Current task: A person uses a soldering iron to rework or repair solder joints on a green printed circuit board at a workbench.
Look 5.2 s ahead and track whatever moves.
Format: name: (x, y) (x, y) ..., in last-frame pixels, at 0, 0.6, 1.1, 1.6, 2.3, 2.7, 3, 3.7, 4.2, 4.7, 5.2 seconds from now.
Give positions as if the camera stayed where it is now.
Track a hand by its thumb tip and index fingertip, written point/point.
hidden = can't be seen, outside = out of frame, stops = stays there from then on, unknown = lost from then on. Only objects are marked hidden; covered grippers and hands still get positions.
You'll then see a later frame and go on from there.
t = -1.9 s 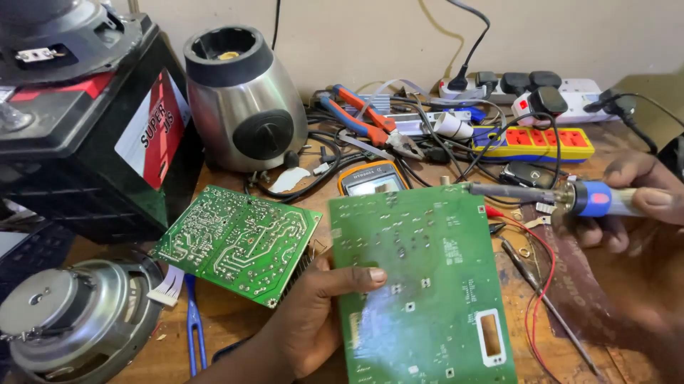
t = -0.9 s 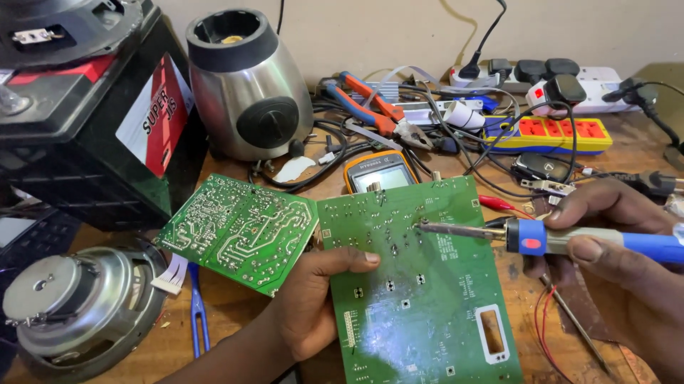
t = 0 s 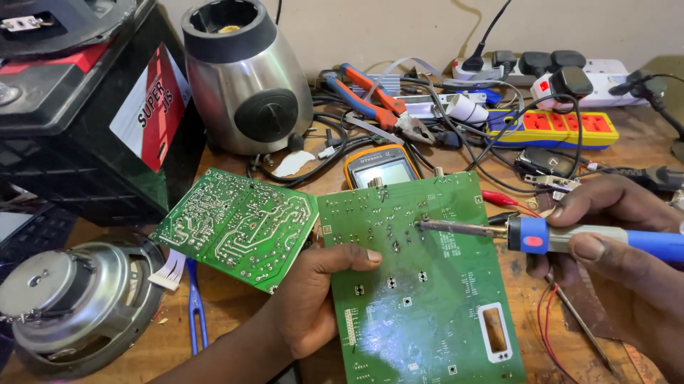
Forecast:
blue and grey soldering iron: (534, 236) (540, 230) (532, 229) (533, 233) (526, 248) (547, 229) (542, 228) (540, 229) (542, 225) (562, 226) (551, 227)
left hand: (377, 261)/(385, 247) (379, 260)/(389, 241) (380, 262)/(393, 243) (380, 262)/(396, 233) (380, 264)/(390, 242) (381, 266)/(394, 239) (381, 265)/(393, 231) (379, 263)/(394, 235) (380, 265)/(394, 231) (378, 266)/(392, 236) (380, 265)/(393, 249)
right hand: (577, 240)/(560, 223) (588, 240)/(568, 220) (584, 239)/(560, 216) (576, 246)/(560, 223) (558, 279)/(554, 254) (592, 249)/(581, 225) (587, 245)/(572, 222) (583, 242)/(570, 217) (587, 232)/(570, 214) (608, 235)/(590, 211) (597, 230)/(577, 212)

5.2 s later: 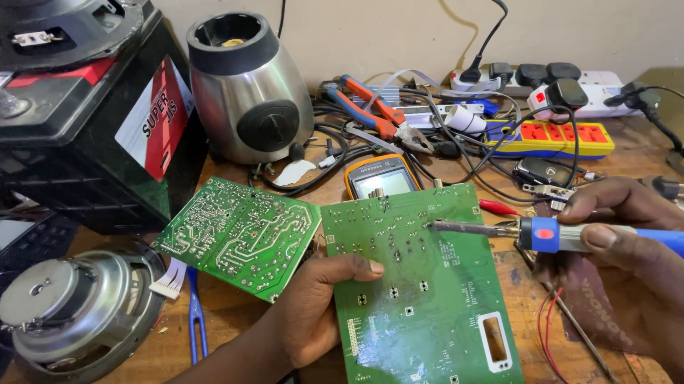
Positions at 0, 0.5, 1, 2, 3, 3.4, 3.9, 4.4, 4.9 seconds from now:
blue and grey soldering iron: (546, 235) (547, 233) (548, 230) (541, 222) (541, 222) (539, 216) (539, 231) (536, 234) (542, 232)
left hand: (379, 273)/(392, 256) (380, 273)/(391, 246) (378, 272)/(389, 246) (379, 273)/(392, 243) (378, 272)/(390, 245) (378, 272)/(391, 238) stops
right hand: (591, 238)/(571, 220) (593, 236)/(574, 219) (592, 236)/(573, 218) (588, 213)/(560, 212) (594, 202)/(560, 212) (589, 199)/(549, 208) (579, 235)/(568, 219) (574, 249)/(564, 228) (586, 246)/(576, 220)

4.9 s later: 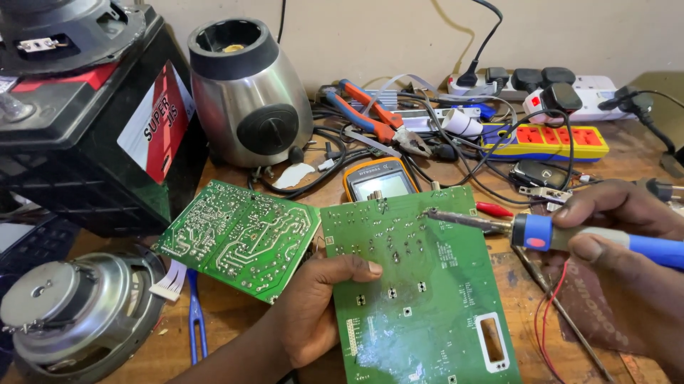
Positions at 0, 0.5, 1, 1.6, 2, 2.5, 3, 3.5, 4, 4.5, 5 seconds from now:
blue and grey soldering iron: (539, 233) (532, 237) (526, 242) (538, 234) (530, 243) (530, 243) (528, 248) (528, 250) (524, 252) (525, 251) (526, 244)
large green circuit board with rectangular cutout: (416, 293) (416, 292) (416, 304) (417, 312) (419, 305) (419, 292) stops
left hand: (377, 273)/(393, 241) (378, 271)/(396, 247) (377, 270)/(396, 250) (378, 274)/(402, 257) (381, 272)/(403, 254) (383, 271)/(402, 248) (380, 270)/(398, 241) stops
right hand: (582, 247)/(572, 221) (568, 252)/(560, 229) (553, 267)/(553, 246) (579, 237)/(567, 226) (567, 256)/(558, 237) (568, 251)/(555, 243) (571, 262)/(553, 244) (568, 261)/(552, 246) (556, 274)/(546, 258) (556, 275)/(550, 262) (561, 266)/(551, 246)

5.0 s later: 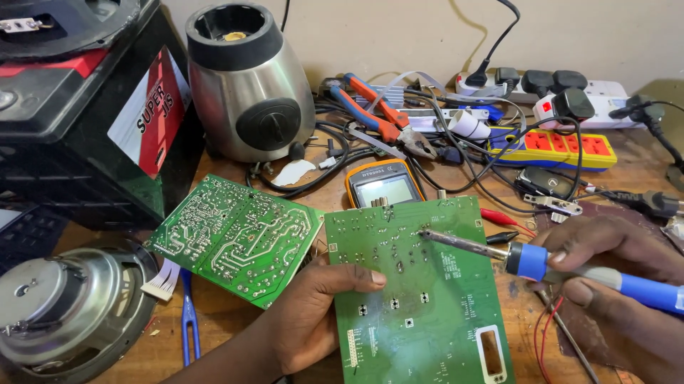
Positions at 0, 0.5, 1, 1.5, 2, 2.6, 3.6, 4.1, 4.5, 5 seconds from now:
blue and grey soldering iron: (533, 262) (532, 263) (532, 262) (533, 262) (526, 265) (517, 262) (515, 264) (512, 265) (522, 260) (513, 264)
right hand: (569, 287)/(560, 267) (568, 286)/(559, 267) (567, 288)/(559, 264) (573, 282)/(561, 261) (564, 284)/(552, 268) (558, 289)/(544, 262) (557, 296)/(541, 269) (552, 294)/(539, 266) (566, 290)/(550, 263) (557, 293)/(540, 267)

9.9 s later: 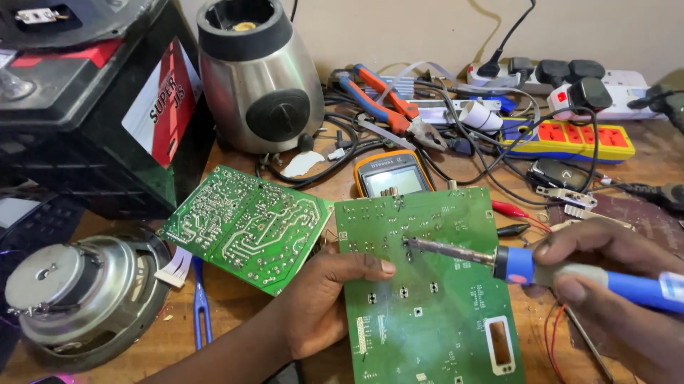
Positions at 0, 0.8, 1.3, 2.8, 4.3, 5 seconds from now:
right hand: (562, 283)/(547, 260) (582, 268)/(553, 245) (571, 274)/(546, 250) (565, 277)/(548, 256) (566, 285)/(549, 264) (566, 283)/(547, 257)

